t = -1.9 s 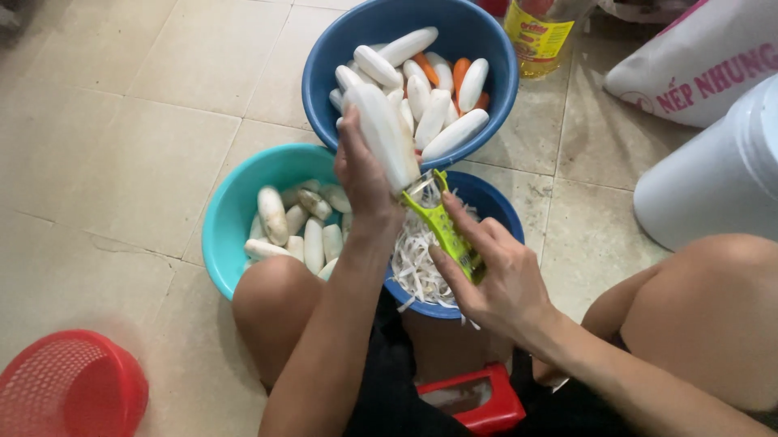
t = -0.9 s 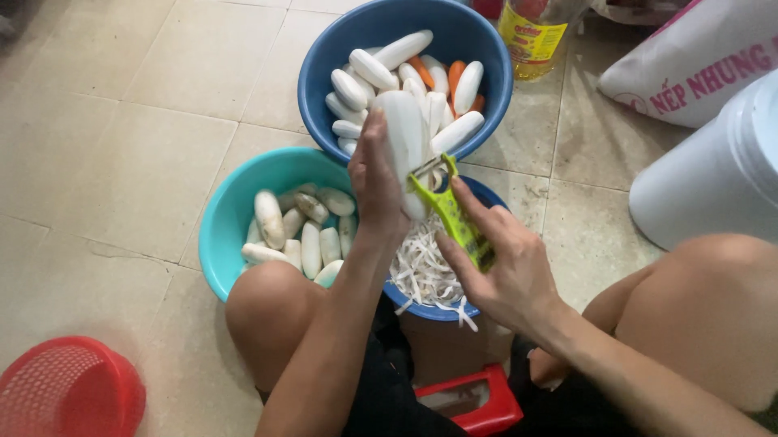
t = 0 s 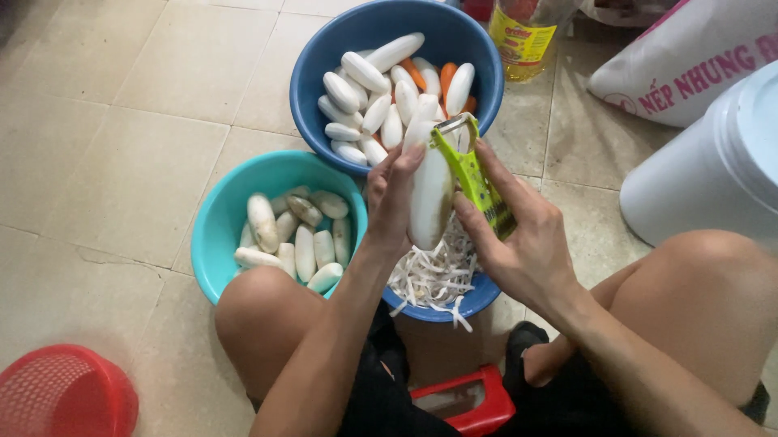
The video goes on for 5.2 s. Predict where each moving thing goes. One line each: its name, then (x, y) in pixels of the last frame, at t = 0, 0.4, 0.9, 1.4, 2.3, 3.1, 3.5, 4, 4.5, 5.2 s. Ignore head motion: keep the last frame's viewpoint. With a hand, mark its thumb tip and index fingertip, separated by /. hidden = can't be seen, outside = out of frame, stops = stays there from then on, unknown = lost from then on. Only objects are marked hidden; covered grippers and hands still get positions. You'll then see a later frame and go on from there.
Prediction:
green vegetable peeler: (475, 178) (446, 214) (433, 219) (462, 181) (440, 230) (452, 236) (485, 245) (480, 238) (457, 247) (435, 222)
plump white radish: (429, 188) (396, 161) (359, 150) (412, 184) (354, 148) (374, 161) (365, 183) (388, 163) (386, 140) (386, 140)
long white radish: (325, 278) (325, 278) (325, 278) (325, 278) (325, 278) (325, 278) (325, 278) (325, 278) (319, 275) (318, 200)
left hand: (419, 145)/(435, 133) (378, 124)/(399, 126) (330, 109)/(350, 99) (401, 139)/(420, 128) (314, 110)/(348, 103) (331, 122)/(366, 127) (348, 150)/(365, 161) (401, 163)/(381, 165) (321, 269)/(319, 267) (334, 200)/(304, 187)
right hand: (459, 204)/(478, 140) (438, 241)/(452, 178) (424, 247)/(436, 186) (448, 211)/(466, 146) (431, 258)/(440, 197) (446, 267)/(451, 214) (480, 262)/(481, 232) (476, 256)/(477, 224) (450, 264)/(455, 231) (433, 247)/(430, 203)

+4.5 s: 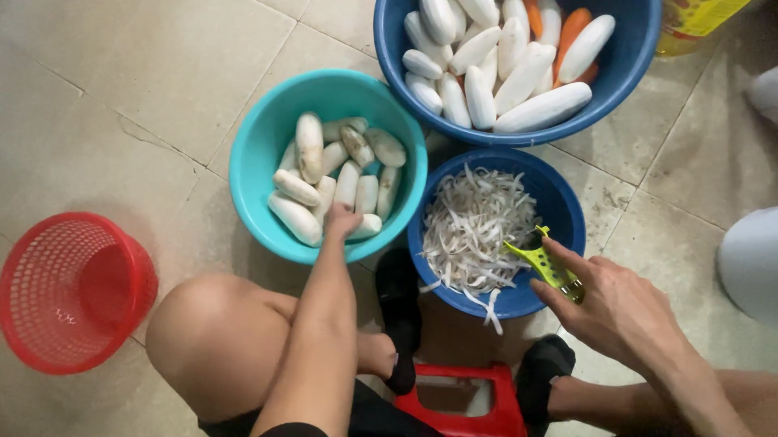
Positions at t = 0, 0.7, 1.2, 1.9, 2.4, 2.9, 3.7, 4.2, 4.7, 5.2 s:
green vegetable peeler: (546, 263) (541, 236) (638, 266) (638, 247) (678, 155) (664, 107) (595, 193) (674, 137) (680, 148) (684, 150)
long white radish: (361, 227) (407, 166) hidden hidden hidden hidden hidden hidden hidden hidden
left hand: (360, 213)/(357, 210) (405, 152)/(372, 124) (518, 99)/(529, 98) (526, 59)/(581, 78) outside/(639, 33) (580, 45)/(599, 48) (478, 4)/(552, 4) (590, 74)/(620, 78) (590, 71)/(612, 73) (592, 74)/(613, 66)
right hand: (533, 284)/(546, 240) (531, 268)/(540, 207) (592, 307)/(651, 204) (612, 285)/(659, 194) (626, 183)/(709, 81) (633, 144)/(685, 49) (571, 225)/(605, 142) (639, 174)/(697, 82) (649, 186)/(702, 96) (650, 187)/(701, 98)

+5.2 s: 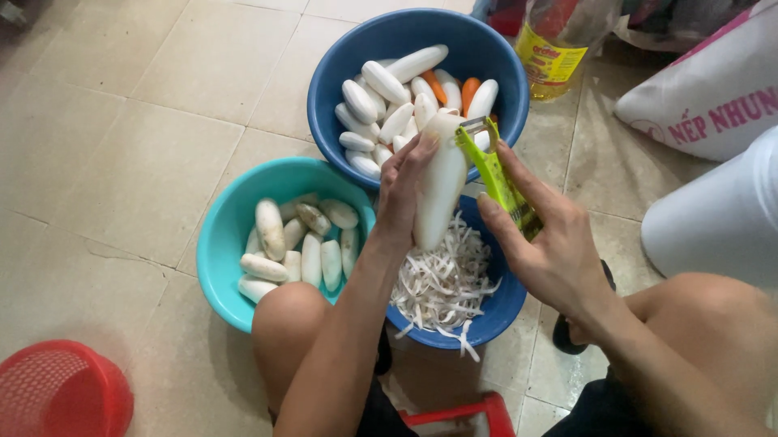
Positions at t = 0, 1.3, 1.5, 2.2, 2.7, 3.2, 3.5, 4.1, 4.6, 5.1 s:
green vegetable peeler: (496, 177) (498, 177) (496, 180) (477, 213) (502, 178) (447, 248) (472, 221) (512, 175) (458, 238) (475, 211)
long white radish: (440, 182) (450, 195) (445, 189) (418, 166) (453, 191) (381, 144) (409, 158) (457, 189) (401, 148) (423, 166)
left hand: (432, 140)/(451, 130) (443, 146)/(462, 133) (432, 140)/(450, 132) (391, 123)/(430, 113) (447, 146)/(463, 134) (343, 112)/(378, 98) (380, 116)/(422, 115) (455, 150)/(470, 129) (377, 119)/(385, 107) (404, 125)/(418, 110)
right hand: (483, 207)/(497, 143) (490, 206)/(505, 143) (484, 213)/(500, 149) (466, 240)/(479, 174) (493, 206)/(509, 145) (440, 275)/(447, 216) (461, 246)/(473, 182) (498, 205)/(516, 141) (449, 264)/(462, 201) (463, 236)/(478, 173)

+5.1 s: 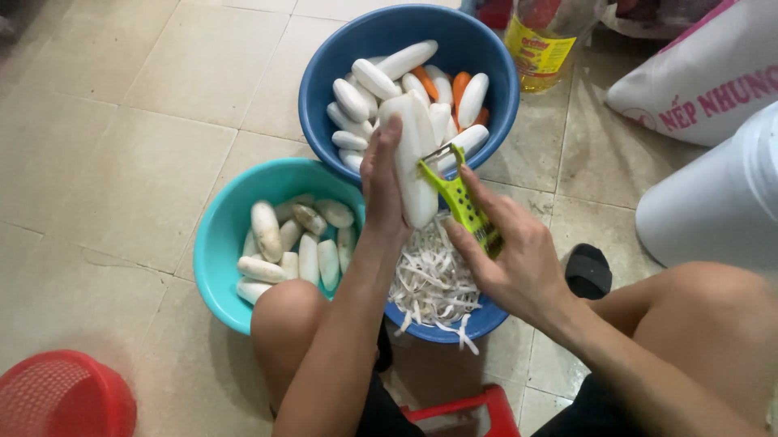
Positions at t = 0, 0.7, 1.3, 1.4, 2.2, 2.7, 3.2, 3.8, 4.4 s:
green vegetable peeler: (463, 203) (498, 167) (442, 237) (456, 219) (497, 168) (442, 243) (483, 180) (501, 167) (441, 240)
long white radish: (411, 160) (445, 180) (365, 135) (389, 141) (445, 178) (373, 137) (429, 166) (446, 176) (371, 135)
left hand: (390, 120)/(405, 105) (443, 148)/(446, 122) (331, 110)/(364, 97) (357, 111)/(386, 102) (444, 145)/(446, 109) (337, 112)/(350, 94) (419, 137)/(425, 118) (448, 154)/(447, 109) (335, 109)/(359, 96)
right hand: (452, 228)/(465, 165) (484, 198)/(501, 134) (436, 262)/(444, 201) (447, 247)/(457, 184) (484, 194)/(501, 130) (432, 266)/(441, 210) (469, 208)/(487, 143) (490, 192)/(504, 131) (433, 263)/(440, 205)

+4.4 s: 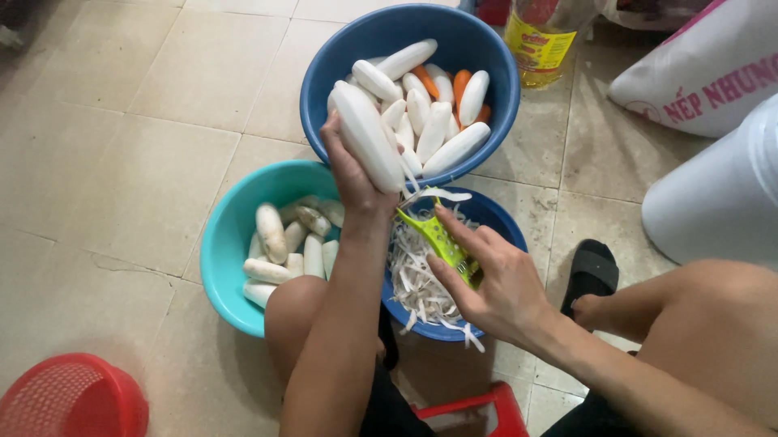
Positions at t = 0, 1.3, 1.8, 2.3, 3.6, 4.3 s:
green vegetable peeler: (440, 240) (456, 222) (463, 208) (495, 170) (477, 182) (481, 182)
long white radish: (368, 138) (404, 144) (411, 157) (445, 176) (429, 172) (435, 174)
left hand: (332, 113)/(356, 100) (381, 121)/(396, 105) (387, 127)/(404, 115) (438, 149)/(446, 119) (413, 135)/(435, 129) (422, 135)/(434, 134)
right hand: (433, 263)/(438, 205) (447, 243)/(457, 182) (450, 234)/(464, 170) (477, 194)/(496, 130) (462, 206)/(482, 141) (466, 209)/(482, 148)

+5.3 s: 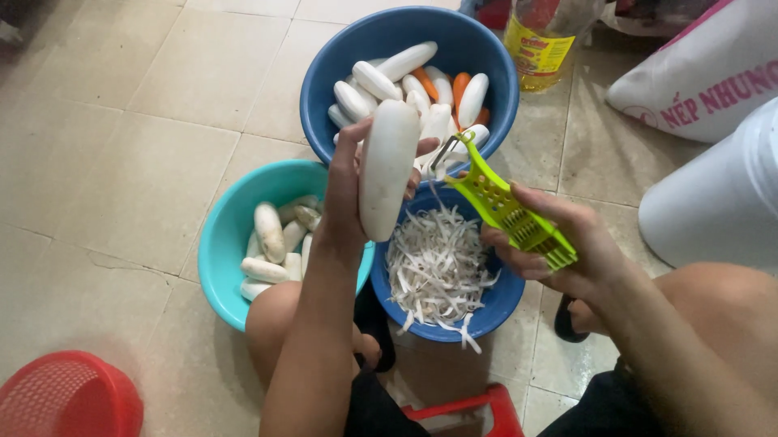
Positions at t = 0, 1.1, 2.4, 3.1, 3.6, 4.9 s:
green vegetable peeler: (504, 206) (446, 221) (480, 182) (438, 241) (450, 229) (438, 256)
long white radish: (388, 170) (400, 170) (433, 186) (372, 147) (376, 154) (358, 146)
left hand: (364, 117)/(416, 120) (377, 126)/(399, 132) (421, 140)/(438, 133) (338, 114)/(357, 107) (344, 111)/(380, 102) (316, 107)/(362, 101)
right hand: (514, 185)/(476, 203) (432, 244)/(438, 182) (465, 209)/(482, 143) (429, 273)/(438, 211) (440, 256)/(450, 191) (434, 286)/(441, 224)

